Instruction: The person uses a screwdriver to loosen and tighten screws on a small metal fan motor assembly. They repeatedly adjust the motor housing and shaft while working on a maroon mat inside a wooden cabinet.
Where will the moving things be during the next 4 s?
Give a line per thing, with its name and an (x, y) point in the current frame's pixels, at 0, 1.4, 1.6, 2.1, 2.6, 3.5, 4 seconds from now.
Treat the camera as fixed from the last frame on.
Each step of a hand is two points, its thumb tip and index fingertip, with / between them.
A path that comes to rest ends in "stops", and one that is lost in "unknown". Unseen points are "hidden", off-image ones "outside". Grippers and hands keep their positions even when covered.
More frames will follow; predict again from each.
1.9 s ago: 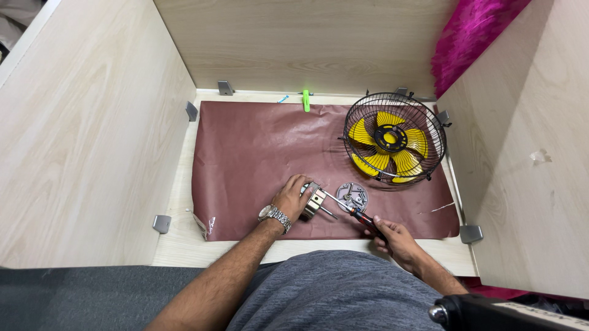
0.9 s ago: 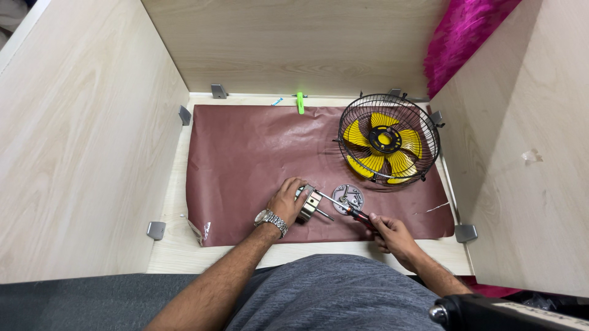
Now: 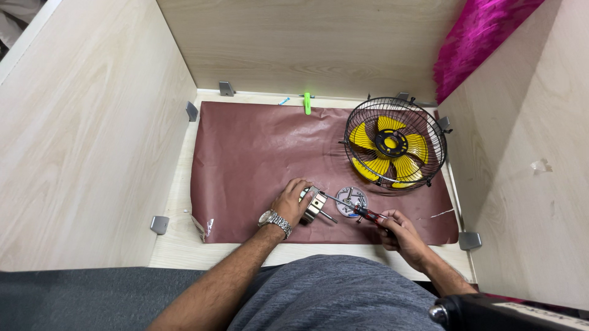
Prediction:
red and black screwdriver: (359, 211) (359, 209) (359, 209) (360, 209) (356, 212) (357, 210) (384, 214)
left hand: (312, 194)/(310, 185) (312, 196)/(308, 187) (312, 194)/(308, 185) (312, 194)/(308, 183) (314, 196)/(308, 185) (313, 195)/(309, 186) (312, 226)/(321, 183)
right hand: (381, 218)/(380, 218) (374, 212)/(370, 220) (371, 214)/(370, 219) (367, 216)/(367, 217) (368, 218)/(371, 224) (367, 218)/(369, 223) (388, 226)/(397, 218)

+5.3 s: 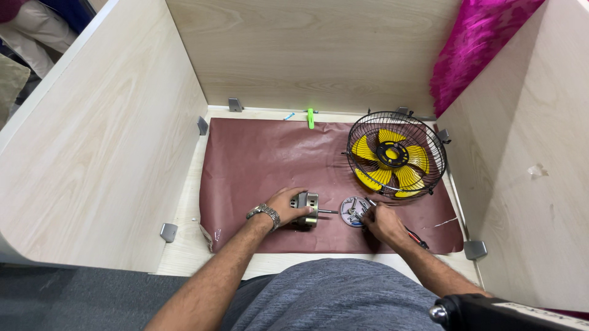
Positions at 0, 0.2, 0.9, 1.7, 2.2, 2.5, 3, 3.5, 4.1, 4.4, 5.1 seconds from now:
thin metal bolt: hidden hidden hidden hidden hidden hidden hidden hidden (319, 212) (315, 218) (309, 220)
left hand: (310, 211)/(304, 189) (310, 210)/(295, 186) (309, 209)/(296, 196) (309, 210)/(296, 196) (310, 211)/(297, 197) (310, 210)/(296, 196) (310, 210)/(296, 196) (306, 210)/(295, 198) (311, 217)/(311, 205) (310, 219)/(310, 209) (291, 220)/(289, 220)
right hand: (363, 220)/(370, 219) (365, 219)/(370, 219) (357, 212)/(363, 211) (359, 215)/(349, 199) (356, 213)/(354, 203) (358, 206)/(357, 198) (352, 205)/(357, 204) (351, 201)/(356, 202) (327, 209)/(325, 216) (320, 216)/(320, 223) (317, 216)/(317, 219)

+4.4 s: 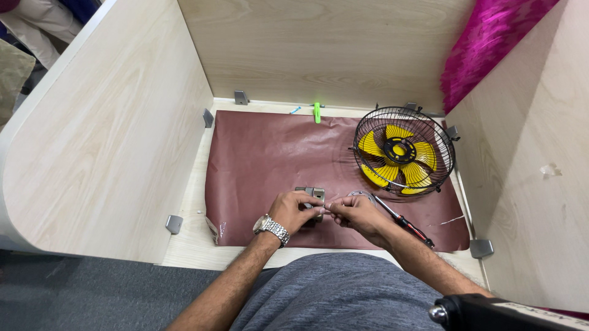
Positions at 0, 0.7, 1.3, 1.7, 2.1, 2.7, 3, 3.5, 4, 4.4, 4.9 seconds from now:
thin metal bolt: (324, 210) (317, 211) (310, 211) (312, 212) (316, 213) (314, 214) (313, 214) hidden hidden hidden hidden
left hand: (319, 210)/(319, 200) (299, 211)/(297, 210) (299, 217)/(298, 211) (300, 218)/(299, 210) (300, 218)/(300, 210) (301, 218)/(299, 210) (302, 218)/(299, 209) (299, 210)/(302, 210) (298, 213)/(297, 208) (298, 215)/(298, 210) (299, 209)/(295, 213)
right hand: (330, 207)/(329, 215) (326, 208)/(325, 210) (320, 210)/(316, 210) (320, 213)/(318, 214) (324, 219)/(321, 218) (321, 220)/(317, 216) stops

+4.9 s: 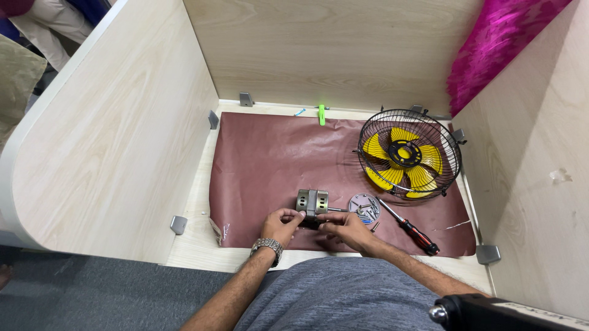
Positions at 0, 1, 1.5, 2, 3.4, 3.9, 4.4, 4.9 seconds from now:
left hand: (302, 216)/(298, 219) (300, 222)/(293, 204) (301, 215)/(293, 205) (302, 215)/(292, 205) (301, 220)/(302, 213) (302, 218)/(302, 213) (302, 219)/(303, 214) (307, 217)/(307, 212)

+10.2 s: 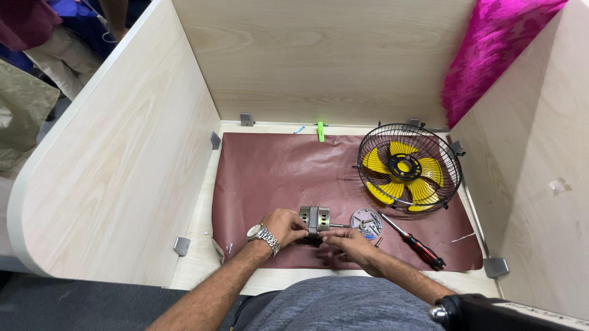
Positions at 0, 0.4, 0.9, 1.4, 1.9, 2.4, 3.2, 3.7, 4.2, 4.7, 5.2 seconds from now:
red and black screwdriver: (410, 239) (410, 239) (410, 239) (410, 239) (410, 239) (410, 239) (410, 239) (410, 243) (393, 242) (388, 261) (377, 239)
thin metal bolt: (378, 243) (378, 243) (378, 238) (377, 234) (377, 230) hidden hidden hidden hidden hidden hidden
right hand: (327, 240)/(319, 237) (326, 239)/(320, 238) (345, 226)/(339, 226) (371, 249)/(378, 228) (377, 235)/(376, 228) (371, 239)/(376, 220) (381, 235)/(378, 222) (406, 245)/(412, 233) (394, 243)/(393, 230) (383, 278)/(384, 260) (370, 238)/(376, 227)

